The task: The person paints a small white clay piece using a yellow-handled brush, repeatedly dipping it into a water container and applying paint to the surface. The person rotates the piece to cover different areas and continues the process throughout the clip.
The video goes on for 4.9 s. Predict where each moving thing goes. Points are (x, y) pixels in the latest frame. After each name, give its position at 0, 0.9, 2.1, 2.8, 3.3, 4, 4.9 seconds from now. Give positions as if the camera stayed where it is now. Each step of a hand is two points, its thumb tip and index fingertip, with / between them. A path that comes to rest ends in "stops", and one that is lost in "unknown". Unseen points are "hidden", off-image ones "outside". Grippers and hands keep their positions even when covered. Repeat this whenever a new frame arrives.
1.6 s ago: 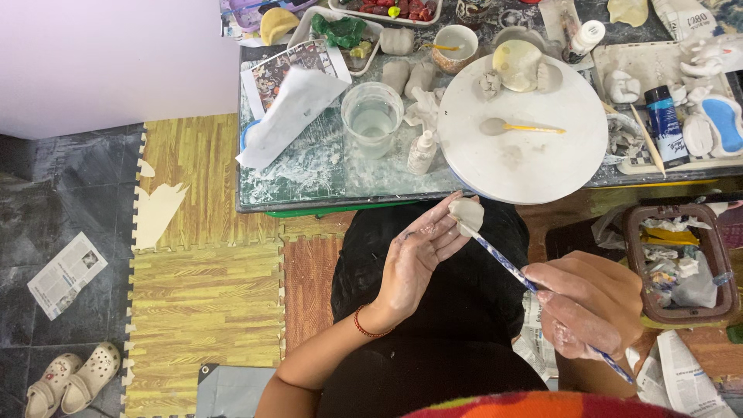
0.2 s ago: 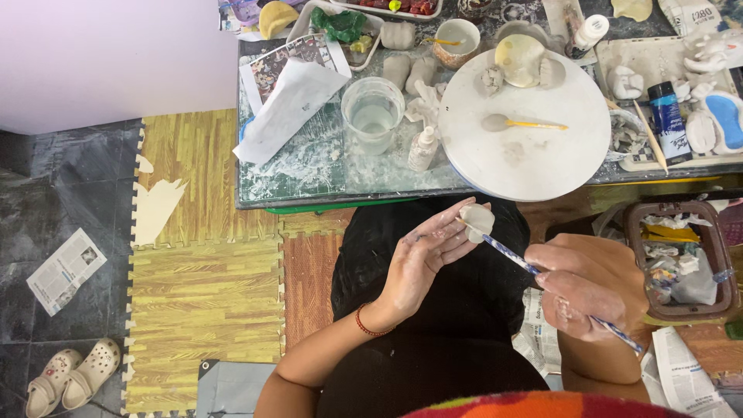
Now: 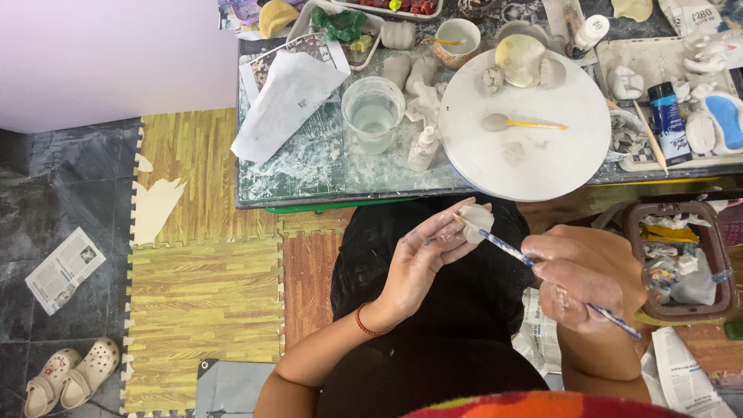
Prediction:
small white clay piece: (476, 222) (466, 246) (474, 252) (452, 223) (449, 218) (476, 259) (480, 269)
blue-handled paintbrush: (548, 275) (600, 218) (508, 223) (525, 152) (519, 154) stops
yellow sculpting tool: (536, 124) (536, 124) (536, 124) (536, 124) (552, 129) (571, 264) (559, 275)
left hand: (450, 235)/(471, 202) (472, 253)/(465, 204) (461, 259)/(472, 230) (452, 233)/(459, 198) (456, 226)/(457, 207) (469, 268)/(481, 250) (478, 276)/(482, 256)
right hand: (548, 279)/(546, 261) (643, 206)/(626, 193) (480, 266)/(496, 236) (499, 149)/(498, 137) (544, 138)/(550, 131) (583, 275)/(577, 266) (570, 276)/(569, 265)

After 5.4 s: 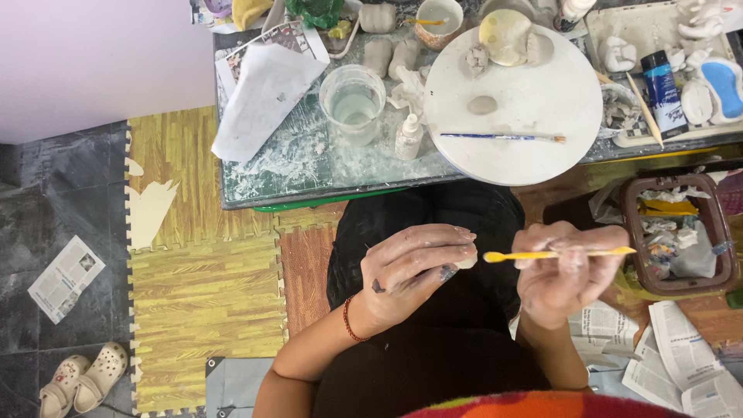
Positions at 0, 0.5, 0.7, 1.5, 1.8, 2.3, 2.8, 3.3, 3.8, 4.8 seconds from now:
yellow sculpting tool: (560, 253) (537, 267) (563, 263) (534, 263) (547, 262) (533, 307) (559, 292) (566, 285) (546, 298) (545, 269)
left hand: (465, 263)/(467, 249) (467, 267)/(467, 253) (463, 264)/(463, 250) (456, 262)/(457, 237) (457, 263)/(455, 240) (459, 267)/(459, 239) (464, 267)/(463, 239) (469, 270)/(465, 258) (470, 269)/(467, 257) (465, 270)/(455, 244)
right hand: (566, 250)/(568, 247) (555, 267)/(560, 252) (575, 262)/(574, 250) (551, 266)/(554, 250) (564, 260)/(558, 252) (536, 313)/(548, 295) (573, 285)/(587, 299) (580, 279)/(580, 271) (565, 302)/(569, 287) (569, 262)/(560, 253)

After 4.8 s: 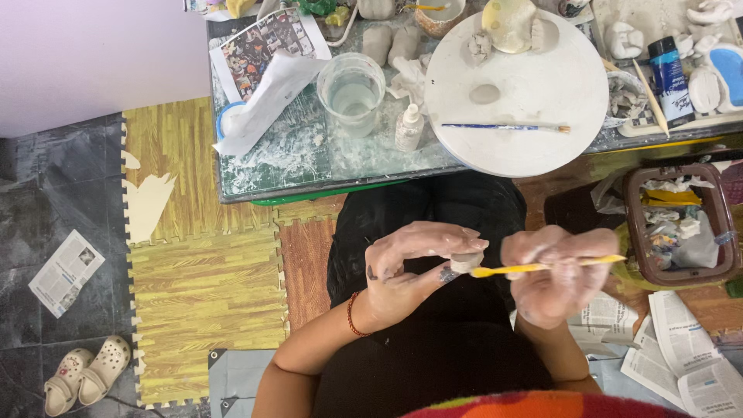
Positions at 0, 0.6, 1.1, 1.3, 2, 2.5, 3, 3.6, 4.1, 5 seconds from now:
small white clay piece: (466, 262) (462, 262) (461, 255) (458, 253) (457, 250) (459, 253) (457, 255) (460, 254) (458, 240) (464, 250)
yellow sculpting tool: (548, 266) (556, 250) (549, 255) (543, 246) (535, 246) (554, 254) (531, 254) (551, 256) (551, 227) (551, 241)
left hand: (466, 268)/(455, 241) (460, 271)/(441, 233) (459, 261)/(429, 222) (455, 266)/(422, 220) (453, 262)/(389, 210) (456, 257)/(426, 213) (455, 261)/(431, 222) (450, 258)/(401, 255) (457, 247)/(371, 164) (464, 263)/(462, 225)
right hand: (571, 257)/(562, 248) (572, 238)/(562, 242) (564, 247)/(561, 243) (560, 241)/(556, 234) (555, 235)/(550, 233) (563, 246)/(566, 241) (547, 246)/(548, 239) (564, 246)/(564, 247) (577, 240)/(562, 228) (481, 260)/(531, 260)

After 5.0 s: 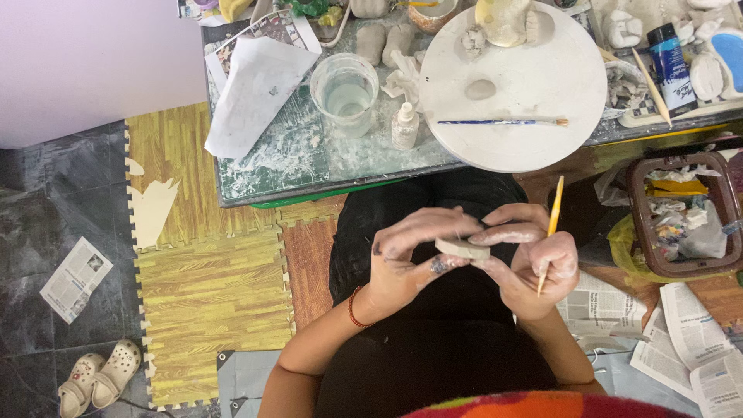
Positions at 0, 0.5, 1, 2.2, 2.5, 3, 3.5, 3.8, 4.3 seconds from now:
yellow sculpting tool: (550, 236) (591, 244) (572, 278) (558, 262) (547, 264) (547, 265) (563, 250) (556, 269) (559, 260)
left hand: (462, 262)/(458, 223) (459, 265)/(460, 244) (470, 262)/(472, 243) (469, 265)/(476, 247) (469, 264)/(478, 247) (470, 263)/(477, 247) (464, 269)/(468, 257) (465, 270)/(462, 247) (462, 266)/(453, 237)
right hand: (479, 258)/(531, 256) (623, 276)/(566, 239) (569, 285)/(563, 268) (536, 262)/(553, 250) (524, 262)/(541, 251) (536, 261)/(549, 255) (547, 245)/(561, 243) (541, 266)/(555, 260) (540, 257)/(556, 253)

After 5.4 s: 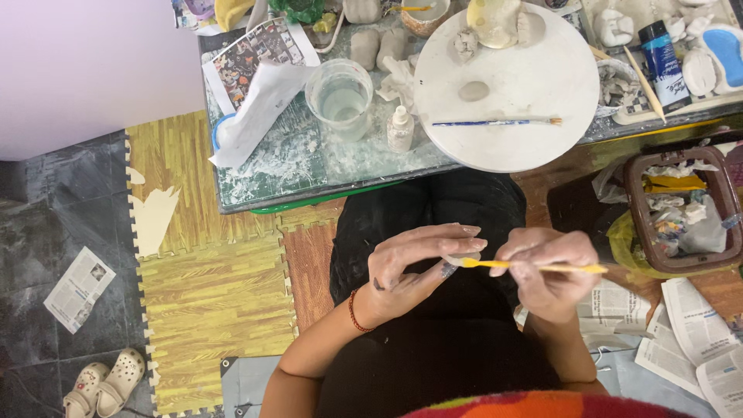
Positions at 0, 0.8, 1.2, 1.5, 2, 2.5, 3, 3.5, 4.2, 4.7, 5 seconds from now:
small white clay piece: (462, 258) (463, 246) (466, 250) (464, 251) (462, 252) (465, 258) (466, 259) (465, 266) (468, 269) (471, 286) (473, 291)
yellow sculpting tool: (534, 266) (525, 272) (514, 285) (507, 283) (577, 234) (551, 214) (527, 212) (544, 200) (495, 215) (553, 197) (543, 203)
left hand: (457, 262)/(454, 242) (460, 256)/(417, 178) (457, 251)/(426, 175) (455, 251)/(429, 176) (454, 243)/(458, 183) (456, 250)/(468, 195) (459, 250)/(473, 195) (458, 256)/(475, 197) (463, 254)/(472, 218) (467, 279)/(494, 231) (467, 281)/(497, 226)
right hand: (518, 257)/(536, 250) (517, 267)/(520, 263) (500, 272)/(521, 280) (500, 277)/(520, 279) (566, 241)/(556, 234) (535, 213)/(536, 216) (518, 213)/(522, 214) (532, 197)/(533, 207) (489, 204)/(492, 215) (553, 195)/(551, 199) (542, 200)/(542, 209)

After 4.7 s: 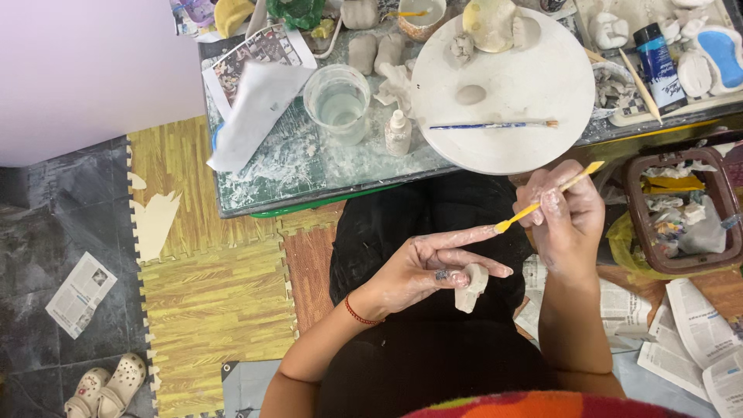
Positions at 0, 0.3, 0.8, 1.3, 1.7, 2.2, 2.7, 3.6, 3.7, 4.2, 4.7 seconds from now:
small white clay piece: (470, 287) (472, 291) (470, 287) (467, 293) (469, 289) (471, 264) (457, 231) (470, 269) (469, 270) (464, 272) (459, 282)
yellow sculpting tool: (549, 196) (540, 202) (553, 201) (544, 212) (560, 208) (552, 119) (505, 109) stops
left hand: (466, 279)/(492, 231) (466, 282)/(495, 226) (465, 279)/(489, 224) (464, 285)/(491, 229) (464, 280)/(492, 229) (463, 257)/(471, 204) (452, 241)/(425, 188) (454, 280)/(469, 258) (463, 262)/(469, 255) (459, 306)/(452, 249) (450, 315)/(454, 273)
right hand: (550, 194)/(548, 199) (539, 199)/(540, 209) (546, 196)/(551, 203) (541, 206)/(543, 205) (560, 200)/(562, 199) (536, 118)/(545, 118) (474, 254)/(473, 222) (476, 277)/(480, 260) (478, 276)/(480, 262) (475, 278)/(477, 265) (471, 284)/(466, 279)

